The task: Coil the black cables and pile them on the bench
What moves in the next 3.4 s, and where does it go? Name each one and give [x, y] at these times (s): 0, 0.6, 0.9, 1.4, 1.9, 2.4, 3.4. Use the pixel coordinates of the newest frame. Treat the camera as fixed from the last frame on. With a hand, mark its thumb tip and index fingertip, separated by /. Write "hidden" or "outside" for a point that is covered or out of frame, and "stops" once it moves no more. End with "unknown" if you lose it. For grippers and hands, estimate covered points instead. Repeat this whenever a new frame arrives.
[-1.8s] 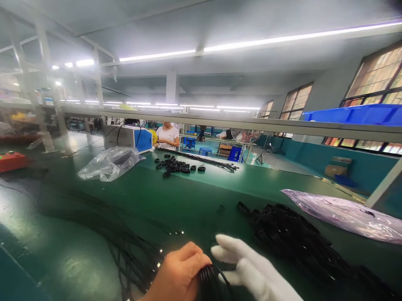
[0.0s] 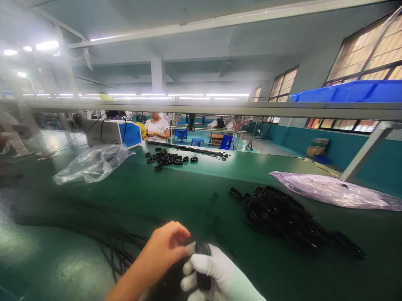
left hand: [183, 246]/[187, 237] [208, 236]/[206, 238] [215, 244]/[206, 252] [203, 281]/[207, 283] [205, 293]/[216, 250] [201, 264]/[203, 272] [209, 232]/[205, 229]
right hand: [196, 250]/[191, 248] [229, 229]/[225, 226] [216, 238]/[214, 231] unknown

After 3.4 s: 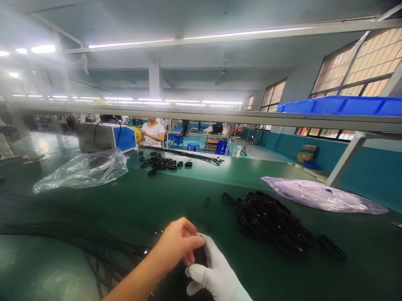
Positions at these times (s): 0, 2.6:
left hand: [197, 238]/[194, 234] [72, 181]/[85, 178]
right hand: [191, 265]/[189, 237] [187, 209]/[185, 200]

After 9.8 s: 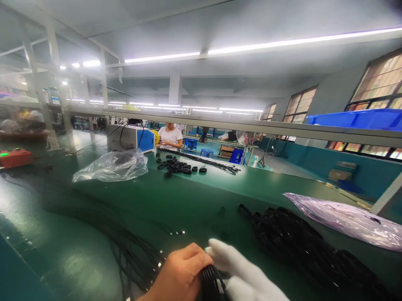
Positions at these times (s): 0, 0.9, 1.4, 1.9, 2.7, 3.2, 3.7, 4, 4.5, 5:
left hand: [199, 268]/[216, 271] [192, 270]/[195, 266] [190, 262]/[197, 260] [203, 243]/[206, 245] [220, 246]/[214, 256] [204, 295]/[202, 294] [193, 298]/[205, 282] outside/[212, 261] [193, 275]/[199, 287] [207, 258]/[224, 249]
right hand: [221, 278]/[212, 246] [195, 280]/[184, 286] [205, 272]/[198, 269] [242, 236]/[237, 231] [220, 243]/[223, 236] unknown

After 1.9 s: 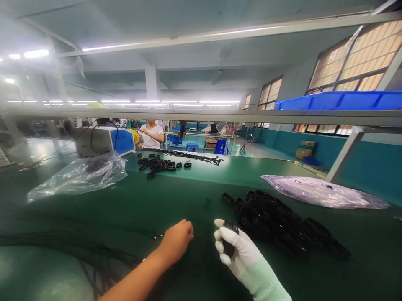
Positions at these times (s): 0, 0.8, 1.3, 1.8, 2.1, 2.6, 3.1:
left hand: [190, 239]/[192, 240] [203, 240]/[198, 251] [184, 299]/[183, 297] outside/[188, 281] outside/[195, 257] [176, 278]/[183, 288] [188, 258]/[204, 244]
right hand: [222, 226]/[219, 222] [202, 238]/[206, 229] unknown

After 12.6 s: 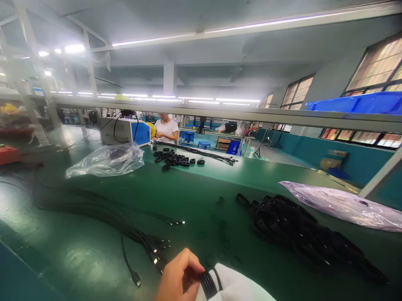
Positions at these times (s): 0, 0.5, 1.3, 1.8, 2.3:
left hand: [201, 280]/[201, 275] [208, 278]/[223, 283] [197, 259]/[211, 260] [197, 265]/[204, 252] [191, 265]/[196, 267]

